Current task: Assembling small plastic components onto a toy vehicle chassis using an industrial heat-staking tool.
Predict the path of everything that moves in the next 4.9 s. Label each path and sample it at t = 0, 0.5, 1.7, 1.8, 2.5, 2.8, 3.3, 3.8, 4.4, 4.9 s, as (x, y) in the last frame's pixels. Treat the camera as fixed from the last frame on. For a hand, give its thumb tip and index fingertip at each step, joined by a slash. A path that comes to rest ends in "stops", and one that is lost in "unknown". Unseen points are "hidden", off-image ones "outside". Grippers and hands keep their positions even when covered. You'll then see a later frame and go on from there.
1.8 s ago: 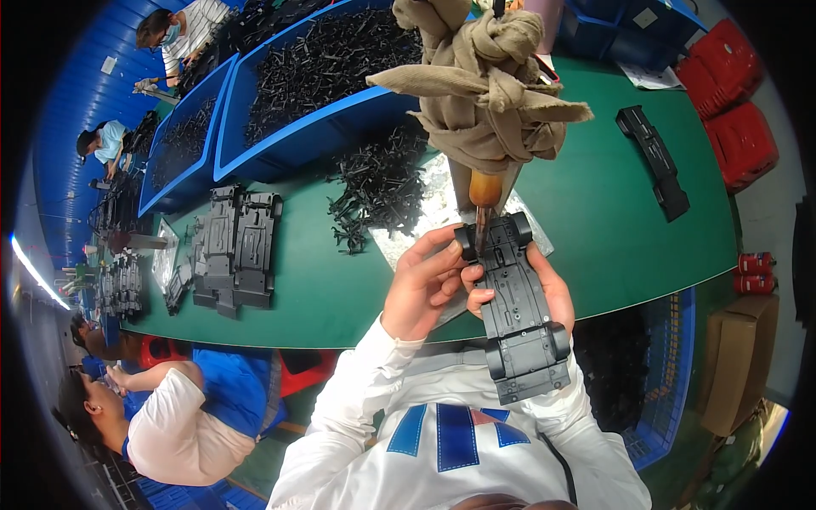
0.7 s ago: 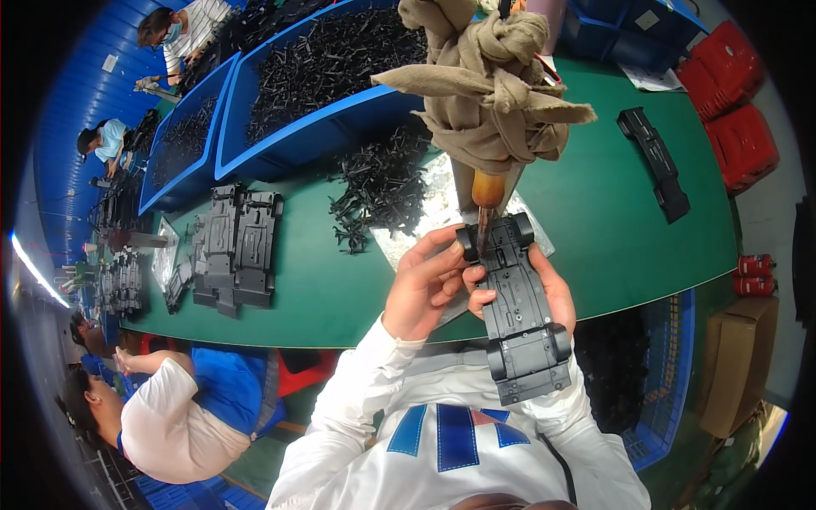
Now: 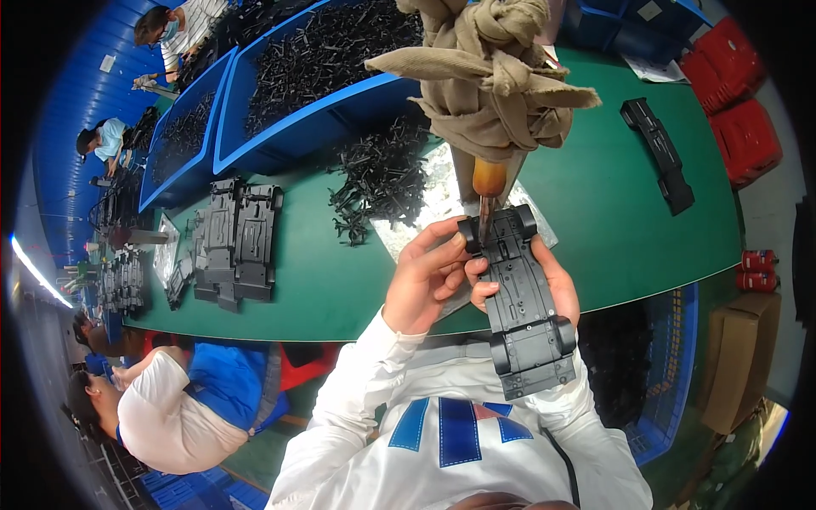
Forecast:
black toy car chassis: (522, 298) (522, 299) (508, 341) (504, 346) (483, 359) (506, 342) (515, 309) (516, 299) stops
left hand: (454, 236)/(467, 223) (455, 234)/(466, 222) (447, 280)/(457, 259) (442, 284)/(453, 264) (425, 306)/(435, 282) (444, 277)/(455, 261) (452, 250)/(467, 233) (455, 236)/(469, 220) stops

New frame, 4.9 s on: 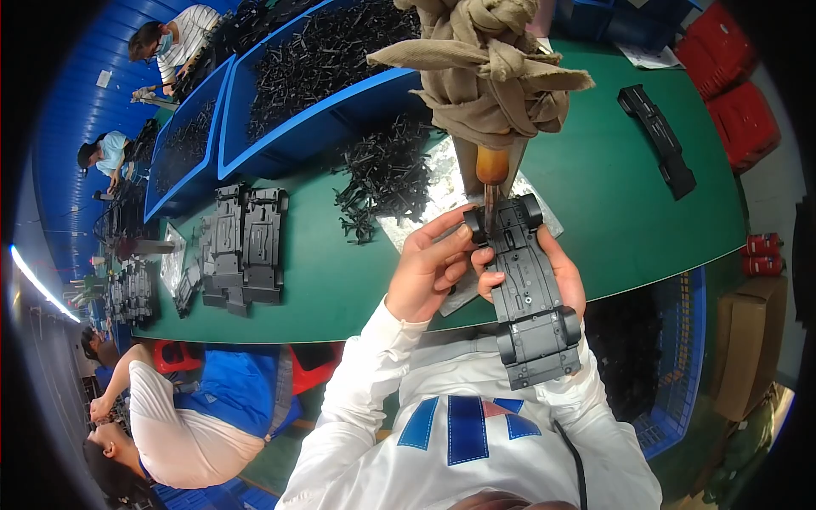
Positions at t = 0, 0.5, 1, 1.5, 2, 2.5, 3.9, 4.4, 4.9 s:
black toy car chassis: (527, 288) (526, 288) (525, 287) (527, 288) (528, 287) (529, 288) (527, 288) (527, 288) (521, 314)
left hand: (461, 228)/(473, 208) (461, 228)/(473, 210) (460, 227)/(473, 209) (462, 229)/(474, 209) (463, 227)/(475, 209) (465, 227)/(477, 209) (462, 227)/(475, 210) (461, 227)/(475, 209) (456, 259)/(468, 239)

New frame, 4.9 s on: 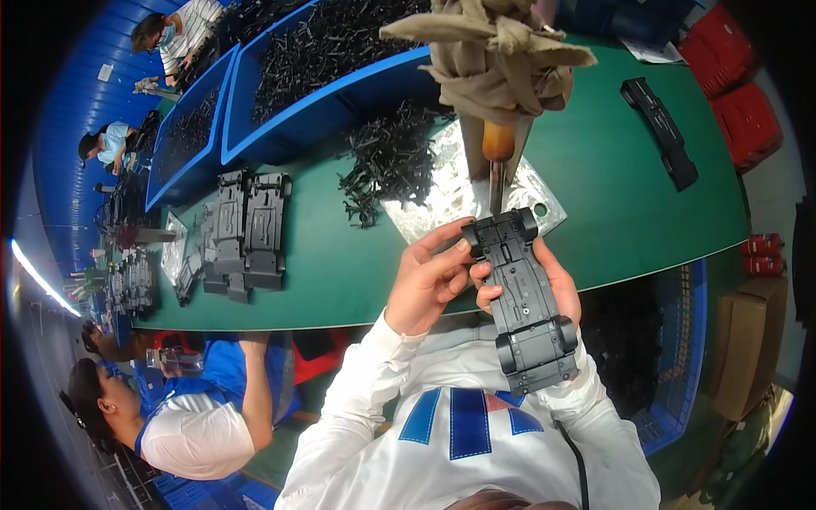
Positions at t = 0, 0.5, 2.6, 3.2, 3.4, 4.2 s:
black toy car chassis: (524, 298) (508, 325) (502, 282) stops
left hand: (459, 242)/(470, 223) (449, 267)/(460, 247) (437, 209)/(447, 200) stops
right hand: (536, 238)/(488, 233) (529, 266)/(478, 272) (516, 223)/(484, 229) stops

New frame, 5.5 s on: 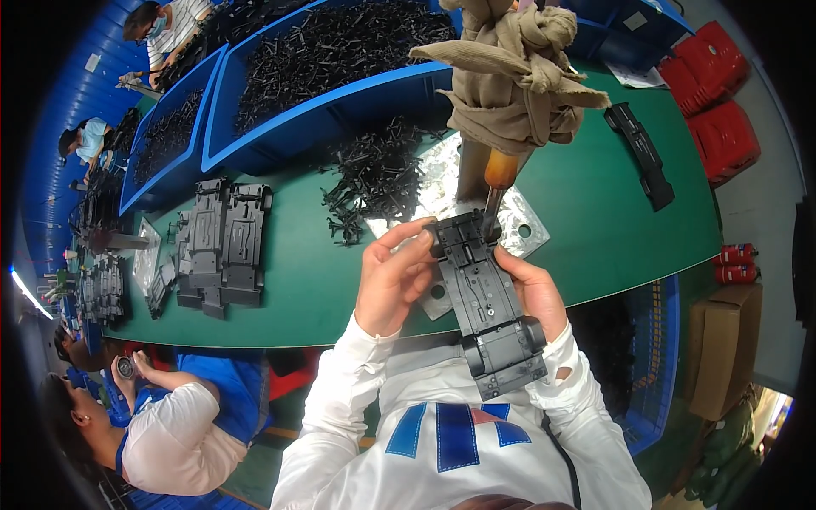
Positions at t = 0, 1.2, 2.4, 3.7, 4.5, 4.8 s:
left hand: (422, 236)/(432, 223) (422, 235)/(431, 221) (420, 234)/(431, 221) (418, 236)/(430, 223) (421, 235)/(433, 222) (424, 251)/(436, 241)
right hand: (500, 245)/(469, 250) (500, 245)/(470, 250) (499, 245)/(469, 248) (499, 246)/(469, 249) (501, 247)/(470, 252) (498, 263)/(469, 267)

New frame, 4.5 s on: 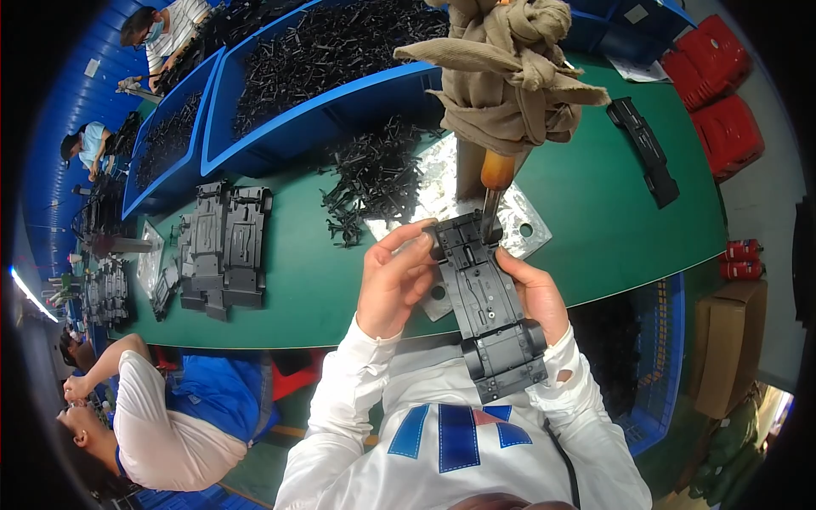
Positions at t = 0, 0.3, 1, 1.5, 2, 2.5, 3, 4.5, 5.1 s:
black toy car chassis: (486, 302) (486, 318) (477, 470) (469, 489) (433, 390) (146, 263) hidden hidden hidden
black toy car chassis: (645, 150) (645, 150) (645, 150) (645, 150) (645, 150) (645, 150) (642, 124) (475, 366) (454, 365)
small black plastic component: hidden hidden hidden hidden hidden hidden hidden (311, 283) (357, 323)
left hand: (421, 236)/(433, 223) (424, 252)/(436, 241) (413, 509)/(408, 461) outside/(397, 488) (358, 395)/(345, 340) (150, 264)/(136, 251) (290, 217)/(277, 198) (320, 285)/(306, 272) (357, 338)/(353, 318)
right hand: (502, 248)/(471, 253) (500, 264)/(470, 268) (525, 467)/(497, 459) (528, 481)/(497, 480) (486, 357)/(468, 327) (648, 156)/(663, 137) (635, 128)/(647, 98) (502, 322)/(454, 313) (480, 311)/(418, 320)

